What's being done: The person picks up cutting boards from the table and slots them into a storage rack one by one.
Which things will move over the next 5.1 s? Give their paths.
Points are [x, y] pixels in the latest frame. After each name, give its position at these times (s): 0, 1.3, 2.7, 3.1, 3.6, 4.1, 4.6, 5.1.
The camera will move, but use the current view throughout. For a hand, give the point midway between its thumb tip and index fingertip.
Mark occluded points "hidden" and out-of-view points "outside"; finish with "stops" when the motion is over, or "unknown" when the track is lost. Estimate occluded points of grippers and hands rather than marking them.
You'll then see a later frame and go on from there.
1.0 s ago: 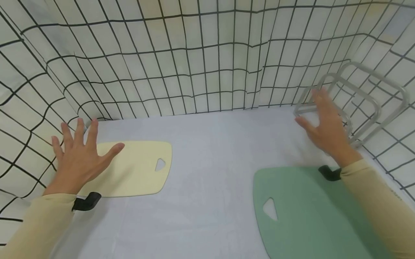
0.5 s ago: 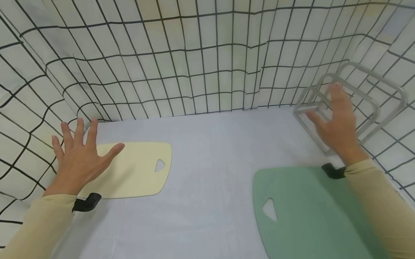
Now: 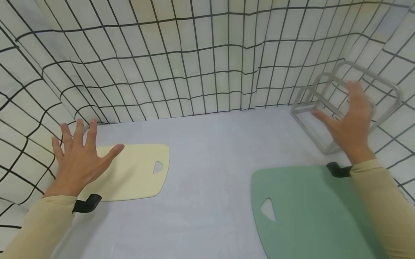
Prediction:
left hand: [100, 133] [112, 128] [121, 122] [126, 123] [135, 121] unknown
right hand: [321, 97] [348, 103] [348, 109] [346, 109] [348, 109] stops

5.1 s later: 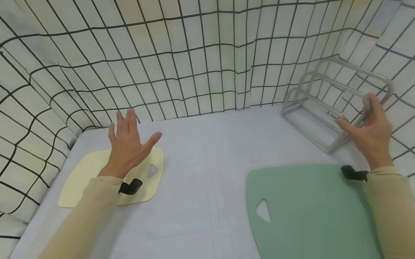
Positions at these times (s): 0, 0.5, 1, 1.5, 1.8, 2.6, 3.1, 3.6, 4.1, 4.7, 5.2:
gray metal cutting board rack: [336, 104] [335, 104] [332, 105] [331, 105] [331, 105] [330, 105] [327, 105] [326, 105] [322, 105] stops
left hand: [138, 121] [144, 114] unknown
right hand: [344, 109] [343, 109] [342, 110] [342, 109] [342, 111] [338, 118] [338, 118] [337, 117] stops

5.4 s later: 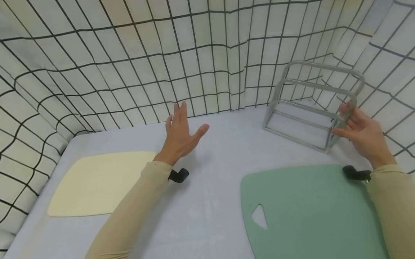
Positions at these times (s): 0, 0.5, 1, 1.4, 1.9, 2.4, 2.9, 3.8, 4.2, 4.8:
gray metal cutting board rack: [313, 106] [313, 106] [312, 106] [312, 107] [310, 107] [310, 107] [309, 108] [306, 109] stops
left hand: [189, 113] [199, 114] unknown
right hand: [329, 117] [329, 120] [326, 123] [325, 123] [324, 123] [325, 123] [325, 123] stops

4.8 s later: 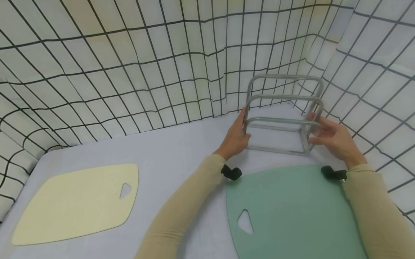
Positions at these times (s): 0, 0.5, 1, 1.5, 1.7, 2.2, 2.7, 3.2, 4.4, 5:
gray metal cutting board rack: [283, 114] [282, 115] [282, 116] [281, 116] [280, 116] [277, 116] [272, 115] [266, 116] [256, 115] [251, 114]
left hand: [239, 120] [239, 124] [238, 126] [237, 127] [237, 127] [234, 128] [231, 128] [225, 129] [216, 130] [211, 131]
right hand: [300, 127] [300, 128] [298, 130] [302, 128] [303, 127] [299, 127] [295, 127] [288, 126] [277, 124] [271, 124]

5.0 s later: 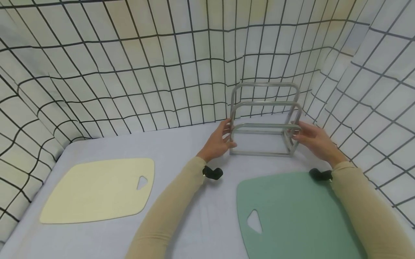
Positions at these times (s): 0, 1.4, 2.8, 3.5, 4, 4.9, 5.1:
gray metal cutting board rack: [265, 119] [249, 118] [233, 119] [227, 118] [224, 118] stops
left hand: [226, 132] [211, 134] [197, 136] [192, 136] [189, 136] stops
right hand: [284, 129] [268, 130] [252, 128] [247, 127] [244, 126] stops

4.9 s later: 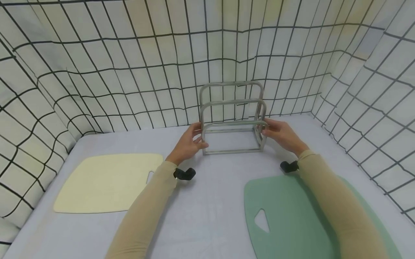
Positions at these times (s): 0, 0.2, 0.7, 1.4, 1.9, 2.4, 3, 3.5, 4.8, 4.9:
gray metal cutting board rack: [232, 118] [231, 117] [228, 118] [221, 118] [217, 118] [214, 118] [213, 118] stops
left hand: [198, 134] [197, 134] [193, 134] [188, 135] [184, 136] [181, 135] [179, 136] stops
right hand: [252, 126] [252, 126] [248, 125] [243, 124] [239, 125] [236, 124] [234, 124] stops

